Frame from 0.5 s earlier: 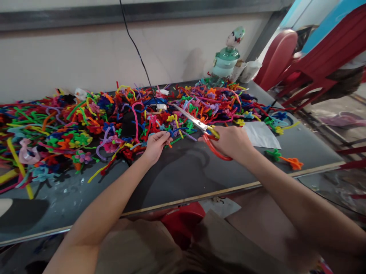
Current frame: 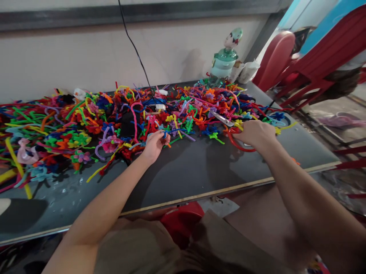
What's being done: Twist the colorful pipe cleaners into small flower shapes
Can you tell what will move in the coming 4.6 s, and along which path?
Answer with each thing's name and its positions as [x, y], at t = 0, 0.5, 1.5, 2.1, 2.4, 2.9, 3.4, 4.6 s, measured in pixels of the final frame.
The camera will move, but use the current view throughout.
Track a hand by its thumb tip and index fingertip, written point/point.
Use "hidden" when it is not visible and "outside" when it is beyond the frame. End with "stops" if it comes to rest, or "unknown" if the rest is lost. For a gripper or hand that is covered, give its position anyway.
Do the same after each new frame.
scissors with red and yellow handles: [232, 126] [234, 135] stops
right hand: [231, 133]/[240, 134] [200, 131]/[194, 123] [172, 134]/[170, 136] [172, 130]/[168, 133] [173, 135]/[168, 137] [172, 132]/[174, 138] [174, 136]/[175, 140] [172, 140]/[173, 144]

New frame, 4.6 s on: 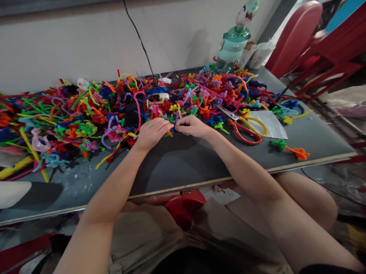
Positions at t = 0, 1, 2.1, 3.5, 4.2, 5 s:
left hand: [169, 128]/[174, 128] [172, 121]/[169, 125] [174, 125]/[172, 130] [169, 125]/[166, 128] [170, 119]/[167, 124] [170, 120]/[168, 121]
right hand: [174, 129]/[176, 133] [174, 121]/[174, 126] [172, 131]/[176, 137] [172, 126]/[171, 128] [174, 122]/[174, 127] [173, 118]/[173, 127]

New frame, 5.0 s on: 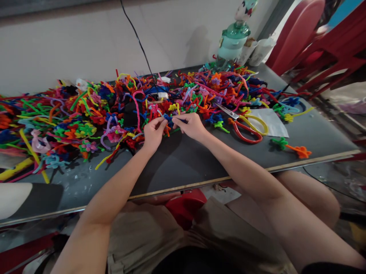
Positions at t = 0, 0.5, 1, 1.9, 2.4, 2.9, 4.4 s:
blue pipe cleaner: [169, 119] [170, 121] [172, 121] [177, 128] [172, 124] [170, 120] [170, 122]
left hand: [169, 120]/[167, 120] [169, 120]/[169, 118] [170, 121]/[169, 120] [173, 131]/[173, 133] [171, 122]/[170, 124] [167, 117]/[167, 121] [174, 125]/[169, 127]
right hand: [172, 118]/[172, 127] [174, 121]/[172, 126] [172, 121]/[172, 124] [176, 129]/[179, 132] [172, 124]/[174, 127] [174, 118]/[174, 123] [171, 123]/[170, 124]

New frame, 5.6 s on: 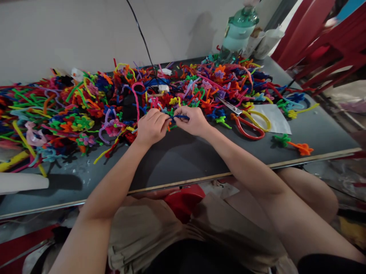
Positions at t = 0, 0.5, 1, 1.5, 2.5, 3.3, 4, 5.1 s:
left hand: [171, 121]/[170, 120] [168, 118]/[169, 113] [173, 119]/[170, 126] [172, 115]/[171, 118] [180, 124]/[175, 119] [174, 117]/[169, 110] [170, 120]/[175, 115] [171, 120]/[172, 119]
right hand: [174, 120]/[174, 120] [175, 118]/[175, 119] [174, 119]/[174, 119] [174, 115]/[175, 117] [176, 108]/[178, 112] [172, 116]/[167, 118] [173, 120]/[177, 125] [173, 121]/[180, 126]

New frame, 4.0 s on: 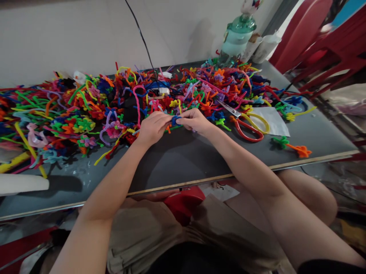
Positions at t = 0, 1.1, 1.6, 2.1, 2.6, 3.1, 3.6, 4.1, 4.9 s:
left hand: [170, 123]/[175, 117] [171, 122]/[172, 122] [171, 121]/[167, 126] [173, 121]/[172, 120] [173, 121]/[173, 120] [171, 117]/[172, 116] [168, 114]/[169, 115] [169, 117]/[168, 117] [179, 128]/[170, 119]

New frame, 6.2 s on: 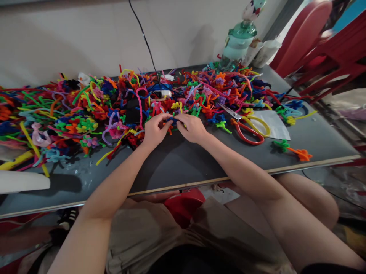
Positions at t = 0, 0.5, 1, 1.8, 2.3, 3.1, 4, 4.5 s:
left hand: [172, 121]/[172, 118] [172, 120]/[170, 119] [175, 120]/[172, 116] [169, 124]/[174, 122] [172, 128]/[173, 132] [172, 125]/[173, 126] stops
right hand: [177, 122]/[171, 121] [175, 119]/[171, 120] [173, 118]/[173, 121] [173, 125]/[180, 127] [174, 128]/[178, 130] [173, 126]/[181, 130] [174, 123]/[173, 124] [173, 125]/[179, 129]

